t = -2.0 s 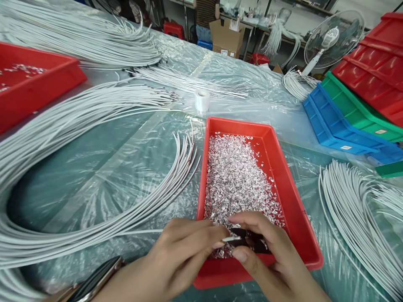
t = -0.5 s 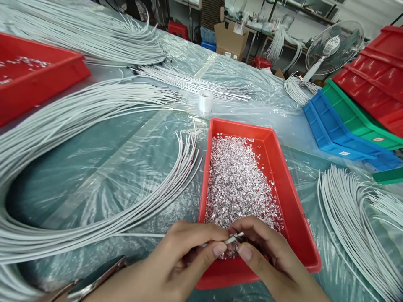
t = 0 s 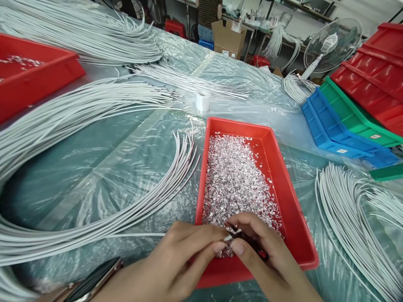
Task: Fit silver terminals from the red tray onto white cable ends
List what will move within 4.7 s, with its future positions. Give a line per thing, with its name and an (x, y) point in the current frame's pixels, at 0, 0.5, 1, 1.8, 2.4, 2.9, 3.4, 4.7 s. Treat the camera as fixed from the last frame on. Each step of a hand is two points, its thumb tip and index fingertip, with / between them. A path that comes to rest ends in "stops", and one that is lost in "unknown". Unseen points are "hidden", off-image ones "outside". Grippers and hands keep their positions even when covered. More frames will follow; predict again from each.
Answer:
dark metal snips: (249, 241) (269, 240) (262, 248) (262, 239) (257, 237) (256, 236) (258, 226) (260, 267)
single white cable: (140, 234) (134, 237) (139, 237) (147, 231) (152, 229) (154, 229) (150, 236) (130, 244)
left hand: (213, 241)/(226, 246) (207, 243)/(221, 233) (211, 242)/(225, 238) (223, 247)/(237, 247) (218, 251)/(236, 256) (217, 251)/(235, 257) (218, 239)/(228, 250) (220, 221)/(219, 245)
right hand: (231, 242)/(223, 232) (238, 238)/(237, 225) (240, 243)/(232, 241) (238, 243)/(246, 259) (235, 251)/(244, 254) (233, 251)/(242, 255) (237, 229)/(239, 238) (239, 234)/(233, 237)

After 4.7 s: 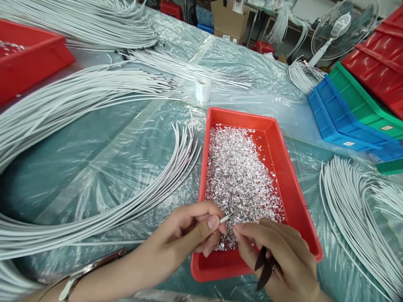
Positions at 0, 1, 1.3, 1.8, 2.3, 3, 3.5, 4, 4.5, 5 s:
dark metal snips: (266, 265) (258, 267) (257, 270) (262, 270) (250, 280) (245, 287) (247, 290) (293, 216) (279, 209) (278, 205)
single white cable: (125, 242) (125, 243) (127, 243) (127, 243) (126, 243) (128, 244) (125, 244) (98, 259) hidden hidden
left hand: (222, 217)/(222, 241) (224, 222)/(222, 251) (225, 221)/(224, 248) (223, 220)/(223, 243) (225, 222)/(224, 249) (222, 224)/(224, 246) (223, 221)/(225, 242) (226, 247)/(229, 266) unknown
right hand: (243, 230)/(237, 234) (243, 229)/(234, 238) (242, 233)/(233, 240) (241, 234)/(236, 234) (241, 232)/(236, 228) (239, 237)/(232, 233) (241, 245)/(230, 237) (266, 197)/(274, 219) (257, 198)/(263, 212) (258, 195)/(261, 209)

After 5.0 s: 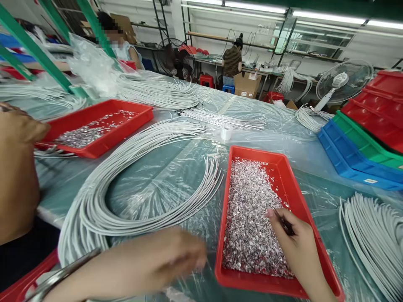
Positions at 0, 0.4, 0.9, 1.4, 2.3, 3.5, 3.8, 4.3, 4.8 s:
dark metal snips: (285, 224) (291, 223) (282, 235) (266, 227) (257, 229) (257, 230) (258, 232) (258, 233) (272, 237)
single white cable: hidden hidden (181, 230) (188, 225) (190, 223) (191, 221) stops
right hand: (269, 214)/(273, 228) (274, 213)/(276, 223) (264, 223)/(266, 234) (262, 230)/(254, 216) (256, 227)/(242, 215) (256, 235)/(243, 220) (257, 235)/(244, 222) (256, 235)/(243, 224) (253, 237)/(252, 218)

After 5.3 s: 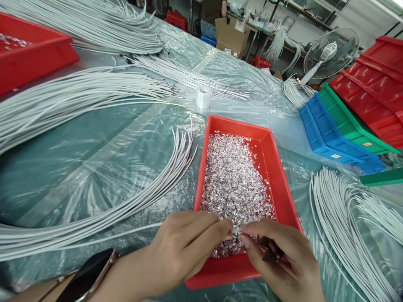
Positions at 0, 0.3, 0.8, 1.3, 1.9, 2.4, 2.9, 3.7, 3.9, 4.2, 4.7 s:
dark metal snips: (269, 249) (264, 252) (269, 246) (270, 248) (268, 248) (264, 243) (268, 230) (265, 242) stops
single white cable: (139, 228) (144, 227) (153, 225) (156, 226) (155, 227) (156, 228) (151, 231) (135, 244) (135, 245) (137, 245) (139, 242)
left hand: (220, 228)/(231, 230) (225, 237)/(232, 231) (224, 254)/(234, 246) (225, 263)/(235, 255) (222, 264)/(231, 258) unknown
right hand: (246, 239)/(242, 236) (249, 244)/(244, 243) (246, 251)/(249, 259) (242, 250)/(247, 262) (240, 251)/(244, 261) (238, 251)/(245, 261) (241, 232)/(245, 245) (240, 230)/(237, 233) (239, 230)/(237, 234) (239, 230)/(239, 237) (238, 232)/(237, 238)

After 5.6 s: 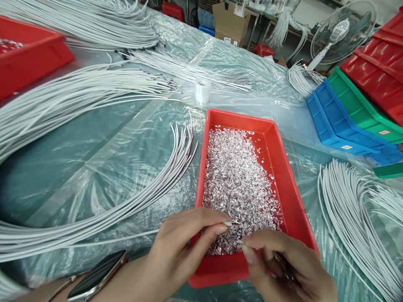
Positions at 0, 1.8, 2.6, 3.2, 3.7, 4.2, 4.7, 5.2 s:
dark metal snips: hidden (282, 218) (273, 222) (268, 225) (252, 225) (248, 227) (252, 240) (252, 248)
single white cable: hidden hidden (98, 243) (113, 256) (121, 248) (125, 245) (128, 239) (130, 239)
left hand: (218, 225)/(228, 224) (182, 268)/(191, 239) (198, 175)/(203, 173) (221, 220)/(223, 238) (214, 230)/(226, 231) (213, 233)/(230, 230) (221, 234)/(230, 242) (212, 241)/(226, 249)

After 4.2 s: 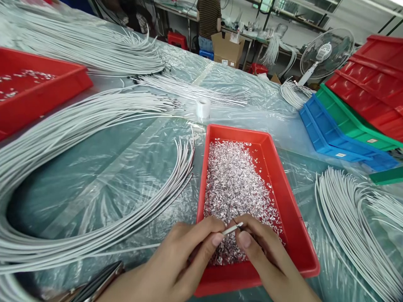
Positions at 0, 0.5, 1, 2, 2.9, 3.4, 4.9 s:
dark metal snips: (246, 232) (248, 243) (248, 251) (257, 248) (265, 242) (261, 242) (262, 251)
single white cable: (137, 248) (140, 243) (141, 244) (144, 244) (155, 236) (156, 235) (132, 258)
left hand: (214, 239)/(229, 235) (220, 239)/(229, 247) (212, 246)/(226, 254) (219, 239)/(227, 248) (224, 246)/(233, 250) (222, 260)/(233, 260) (224, 234)/(222, 258)
right hand: (238, 238)/(227, 232) (232, 247)/(220, 237) (231, 252)/(223, 222) (240, 242)/(237, 242) (239, 246)/(246, 258) (236, 261)/(244, 261) (238, 237)/(234, 245)

